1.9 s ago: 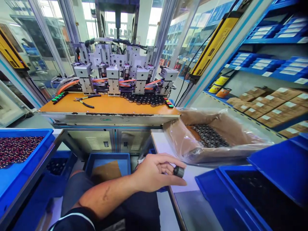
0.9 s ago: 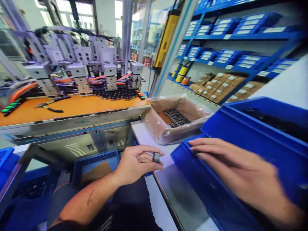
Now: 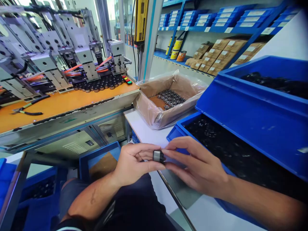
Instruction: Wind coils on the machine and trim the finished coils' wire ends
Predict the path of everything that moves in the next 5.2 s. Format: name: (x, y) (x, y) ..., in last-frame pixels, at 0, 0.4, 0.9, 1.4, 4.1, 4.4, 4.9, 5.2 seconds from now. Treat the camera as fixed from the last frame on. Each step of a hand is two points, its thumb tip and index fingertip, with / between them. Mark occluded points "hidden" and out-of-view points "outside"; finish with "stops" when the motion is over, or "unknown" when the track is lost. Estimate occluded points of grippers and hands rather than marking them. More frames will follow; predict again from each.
silver metal stator core: (157, 156) (158, 160) (164, 162) (163, 164) hidden hidden hidden hidden
black plastic insulator cap: (163, 157) (163, 162) (169, 162) (164, 160) hidden hidden hidden hidden
left hand: (168, 171)/(162, 149) (167, 176)/(163, 154) (176, 177)/(165, 155) (171, 175)/(170, 158) unknown
right hand: (168, 162)/(162, 153) (168, 168)/(164, 160) (168, 170)/(164, 160) (171, 165)/(165, 161) unknown

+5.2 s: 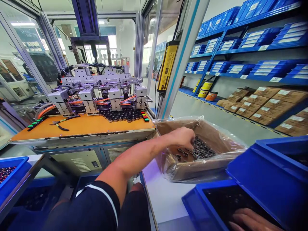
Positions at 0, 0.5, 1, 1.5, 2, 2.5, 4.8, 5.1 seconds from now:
silver metal stator core: hidden (133, 182) (147, 230) outside outside outside (130, 200) (140, 212)
black plastic insulator cap: hidden (223, 204) outside outside outside outside (128, 199) (136, 210)
left hand: (193, 152)/(193, 147) (133, 193)/(140, 175) outside/(158, 222) outside/(165, 230) outside/(164, 225) outside/(164, 227) (136, 225)/(141, 196) outside/(149, 204)

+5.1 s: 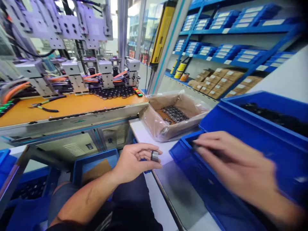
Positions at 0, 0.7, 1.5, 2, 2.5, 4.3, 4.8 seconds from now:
silver metal stator core: (155, 156) (169, 164) (173, 165) (175, 169) (176, 163) hidden hidden
black plastic insulator cap: (152, 156) (165, 163) hidden hidden hidden hidden hidden
black plastic insulator cap: hidden (175, 165) (177, 162) (176, 165) (177, 159) hidden hidden
left hand: (165, 171)/(160, 151) (179, 181)/(172, 159) (185, 180)/(175, 155) (180, 176)/(181, 165) (175, 171)/(177, 154) unknown

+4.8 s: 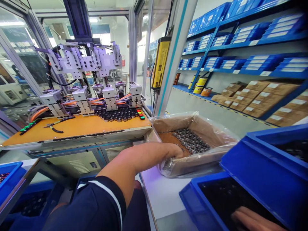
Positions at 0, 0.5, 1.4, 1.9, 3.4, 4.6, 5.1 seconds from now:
silver metal stator core: hidden hidden (143, 214) outside outside (160, 224) (152, 210)

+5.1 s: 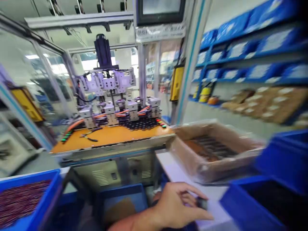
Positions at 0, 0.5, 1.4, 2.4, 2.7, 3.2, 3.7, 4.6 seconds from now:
silver metal stator core: (202, 203) (195, 199) (209, 215) outside (128, 215) (95, 174) (126, 139) hidden
black plastic insulator cap: hidden (191, 198) (204, 212) hidden hidden hidden hidden hidden
black plastic insulator cap: hidden (235, 200) (217, 219) outside (131, 210) (96, 172) hidden hidden
left hand: outside/(200, 200) (211, 222)/(200, 196) outside/(213, 207) outside (123, 219)/(134, 198) (95, 179)/(98, 170) (109, 165)/(108, 156) (91, 147)/(93, 149)

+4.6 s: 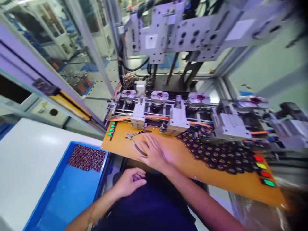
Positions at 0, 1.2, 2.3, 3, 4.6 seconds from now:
black-handled cutting pliers: (135, 139) (139, 150) (142, 89) (140, 91) (211, 75)
left hand: (148, 183)/(147, 175) (131, 155)/(147, 147) (127, 144)/(129, 150) (131, 145)/(128, 142) (131, 144)/(130, 143)
right hand: (139, 156)/(140, 143) (144, 143)/(128, 164) (128, 87)/(128, 88) (126, 89)/(127, 91) (186, 70)/(197, 67)

